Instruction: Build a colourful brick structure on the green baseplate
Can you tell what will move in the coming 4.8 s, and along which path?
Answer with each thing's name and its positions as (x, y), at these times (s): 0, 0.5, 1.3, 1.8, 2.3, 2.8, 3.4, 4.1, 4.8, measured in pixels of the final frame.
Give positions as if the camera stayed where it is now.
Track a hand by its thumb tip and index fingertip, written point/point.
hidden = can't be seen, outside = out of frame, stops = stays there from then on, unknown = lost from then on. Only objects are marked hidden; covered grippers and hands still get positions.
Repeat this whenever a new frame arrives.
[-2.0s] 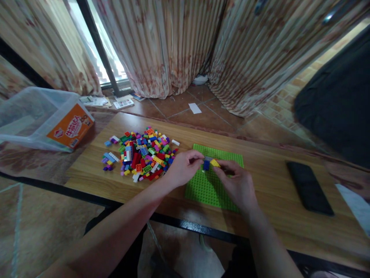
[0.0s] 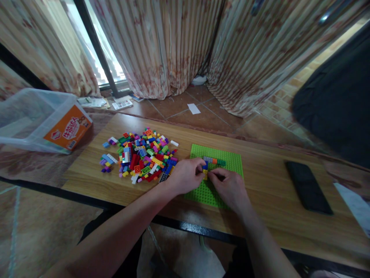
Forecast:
left hand: (202, 174)/(206, 168) (204, 174)/(206, 170) (203, 174)/(205, 172) (203, 172)/(205, 171) (214, 189)/(209, 170) (210, 188)/(208, 172) (211, 187)/(209, 172) (189, 158)/(191, 156) (178, 155)/(172, 147)
right hand: (210, 173)/(207, 177) (210, 172)/(206, 177) (209, 172)/(205, 176) (222, 163)/(218, 167) (232, 160)/(227, 162) (204, 169)/(201, 170) (201, 168)/(200, 170) (206, 167)/(208, 168) (202, 173)/(204, 172)

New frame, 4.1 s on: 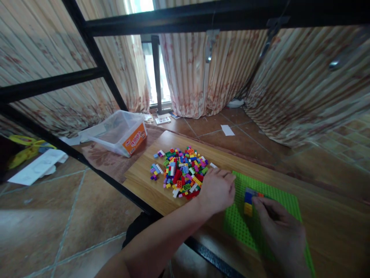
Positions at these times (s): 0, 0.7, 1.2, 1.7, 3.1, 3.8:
left hand: (234, 185)/(235, 183) (219, 178)/(213, 168) (204, 160)/(205, 154) (172, 153)/(174, 151) (255, 205)/(258, 206) (243, 203)/(248, 206)
right hand: (254, 201)/(253, 201) (249, 206)/(247, 204) (247, 205)/(245, 204) (251, 202)/(250, 202) (264, 212)/(257, 210) (259, 215)/(253, 213)

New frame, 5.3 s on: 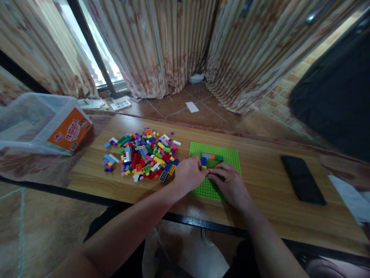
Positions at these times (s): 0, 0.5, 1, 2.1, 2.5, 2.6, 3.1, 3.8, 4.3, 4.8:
grey rectangular brick: (163, 176) (163, 176) (163, 176) (165, 180) (167, 180) (175, 174) (218, 173) (216, 174) stops
left hand: (207, 170)/(200, 167) (198, 156)/(197, 161) (175, 134)/(177, 140) (173, 135)/(174, 141) (174, 136)/(175, 142) (174, 136)/(176, 142) (182, 142)/(182, 147) (185, 146)/(186, 151) (203, 174)/(209, 172) (208, 180)/(212, 174)
right hand: (208, 174)/(206, 173) (240, 155)/(235, 156) (198, 170)/(194, 169) (166, 183)/(164, 177) (169, 182)/(166, 181) (179, 177)/(175, 173) (221, 172)/(217, 171) (216, 177)/(214, 169) (216, 176)/(213, 173) (217, 175)/(212, 173)

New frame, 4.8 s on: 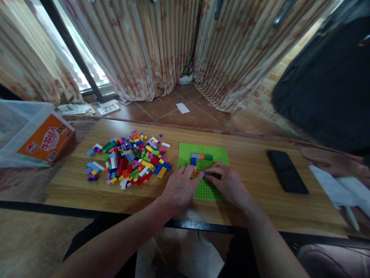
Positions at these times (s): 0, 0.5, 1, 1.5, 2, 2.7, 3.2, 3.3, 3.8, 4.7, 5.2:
left hand: (198, 182)/(201, 174) (197, 181)/(201, 175) (195, 180)/(201, 174) (195, 180)/(201, 174) (196, 180)/(200, 171) (195, 179)/(200, 171) (195, 179)/(200, 171) (195, 180)/(200, 171) (195, 179)/(199, 171) (192, 177)/(198, 168) (202, 185)/(208, 173)
right hand: (206, 176)/(202, 174) (214, 175)/(211, 167) (220, 172)/(215, 170) (208, 176)/(205, 174) (213, 175)/(209, 173) stops

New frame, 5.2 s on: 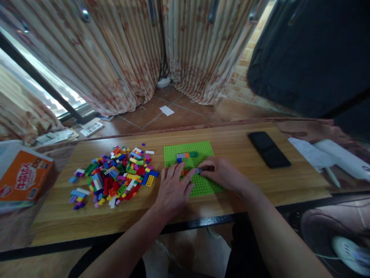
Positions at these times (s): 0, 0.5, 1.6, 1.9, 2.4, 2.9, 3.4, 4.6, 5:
yellow rectangular brick: (150, 181) (150, 181) (150, 181) (150, 181) (150, 181) (150, 181) (150, 181) (153, 192) (163, 175)
left hand: (191, 184)/(195, 170) (191, 181)/(194, 170) (191, 181)/(194, 170) (191, 181)/(194, 171) (193, 182)/(196, 172) (188, 178)/(189, 164) (142, 153)/(141, 144) (134, 152)/(136, 144) (138, 153)/(140, 145)
right hand: (202, 173)/(198, 170) (212, 160)/(210, 165) (198, 166)/(209, 166) (199, 167)/(209, 166) (199, 167)/(209, 168) (207, 154)/(213, 165) (190, 162)/(192, 168) (149, 199)/(149, 189) (160, 181)/(160, 171)

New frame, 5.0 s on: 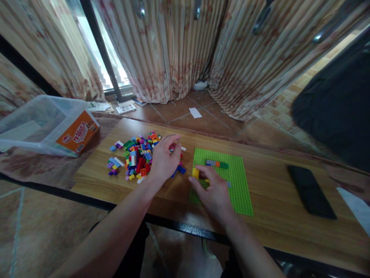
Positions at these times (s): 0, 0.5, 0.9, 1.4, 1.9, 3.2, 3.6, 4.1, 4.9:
yellow rectangular brick: (195, 173) (236, 172) (228, 172) (226, 170) (226, 170) (227, 172) (226, 171) (226, 171) hidden
left hand: (178, 144)/(182, 138) (184, 148)/(189, 142) (187, 150)/(191, 145) (189, 153)/(194, 148) (198, 165)/(204, 159) (208, 182)/(214, 178) (207, 180)/(214, 173) (209, 183)/(215, 178) (176, 144)/(183, 140)
right hand: (193, 178)/(193, 169) (236, 170)/(237, 164) (226, 172)/(232, 169) (225, 171)/(229, 169) (223, 170)/(228, 169) (227, 167)/(230, 178) (232, 166)/(232, 176) (224, 169)/(229, 179) (223, 168)/(222, 173)

